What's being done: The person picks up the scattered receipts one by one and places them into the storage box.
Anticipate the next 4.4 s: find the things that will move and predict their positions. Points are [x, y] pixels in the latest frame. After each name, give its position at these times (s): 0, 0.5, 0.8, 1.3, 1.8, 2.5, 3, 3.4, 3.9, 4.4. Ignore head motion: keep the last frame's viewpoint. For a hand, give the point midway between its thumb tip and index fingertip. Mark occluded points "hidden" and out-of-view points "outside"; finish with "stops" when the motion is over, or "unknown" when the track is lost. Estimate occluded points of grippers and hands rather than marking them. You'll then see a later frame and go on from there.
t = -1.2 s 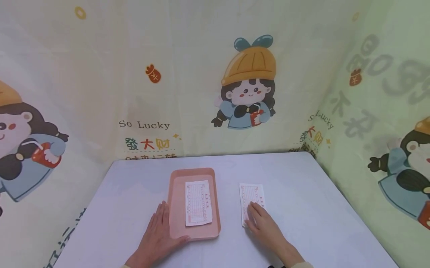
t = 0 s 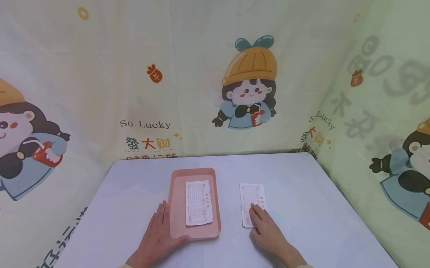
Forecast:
white receipt with red print: [253, 204] [253, 203] [253, 203] [253, 202] [252, 199] [243, 194] [235, 189] [229, 186] [214, 186] [203, 189]
right hand: [252, 220] [252, 219] [252, 219] [254, 214] [253, 211] [246, 205] [238, 201] [230, 198] [216, 199] [206, 201]

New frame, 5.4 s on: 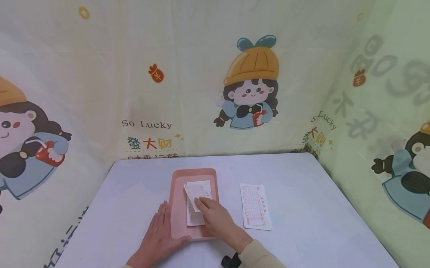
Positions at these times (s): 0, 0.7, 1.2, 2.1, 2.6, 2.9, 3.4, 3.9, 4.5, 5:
right hand: [199, 208] [193, 216] [204, 208] [231, 206] [242, 212] [246, 217] [247, 223] [249, 221] [251, 221] [252, 214]

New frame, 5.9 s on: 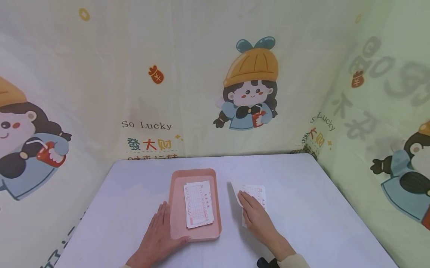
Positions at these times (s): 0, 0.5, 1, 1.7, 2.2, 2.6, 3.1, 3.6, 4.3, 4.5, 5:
white receipt with red print: [239, 193] [230, 189] [215, 187] [205, 192] [202, 200] [199, 204] stops
right hand: [242, 204] [230, 199] [215, 199] [202, 205] [198, 209] [195, 213] [206, 207] [222, 204] [240, 208] [243, 210] [246, 219]

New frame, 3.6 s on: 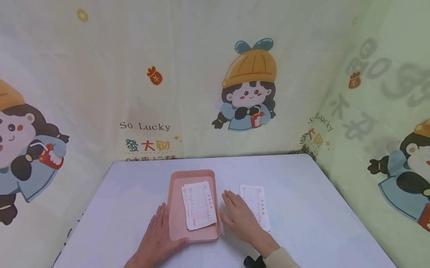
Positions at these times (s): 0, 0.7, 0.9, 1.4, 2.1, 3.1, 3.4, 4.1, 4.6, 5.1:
white receipt with red print: [255, 206] [255, 206] [255, 206] [255, 206] [254, 204] [253, 204] [253, 204] [251, 202] [249, 199] [241, 192]
right hand: [222, 205] [239, 209] [242, 211] [245, 220] [248, 221] [248, 220] [248, 218] [248, 213] [248, 209] [243, 203]

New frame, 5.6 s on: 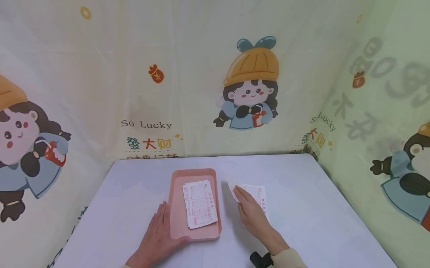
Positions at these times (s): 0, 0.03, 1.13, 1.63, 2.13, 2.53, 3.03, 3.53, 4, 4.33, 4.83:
white receipt with red print: [235, 188] [234, 188] [208, 190] [202, 199] [202, 205] stops
right hand: [236, 198] [236, 197] [209, 201] [201, 207] [202, 212] [213, 206] [229, 205] [241, 210] [249, 217] [251, 221] [252, 222]

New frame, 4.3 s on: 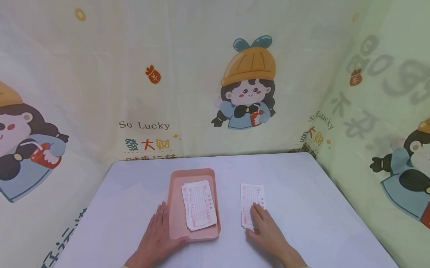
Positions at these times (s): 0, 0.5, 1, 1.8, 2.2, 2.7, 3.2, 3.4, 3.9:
white receipt with red print: [254, 204] [254, 204] [254, 204] [252, 203] [253, 203] [252, 200] [248, 195] [243, 192] [231, 186]
right hand: [250, 220] [251, 222] [250, 222] [252, 220] [255, 219] [256, 215] [253, 209] [250, 207] [237, 202]

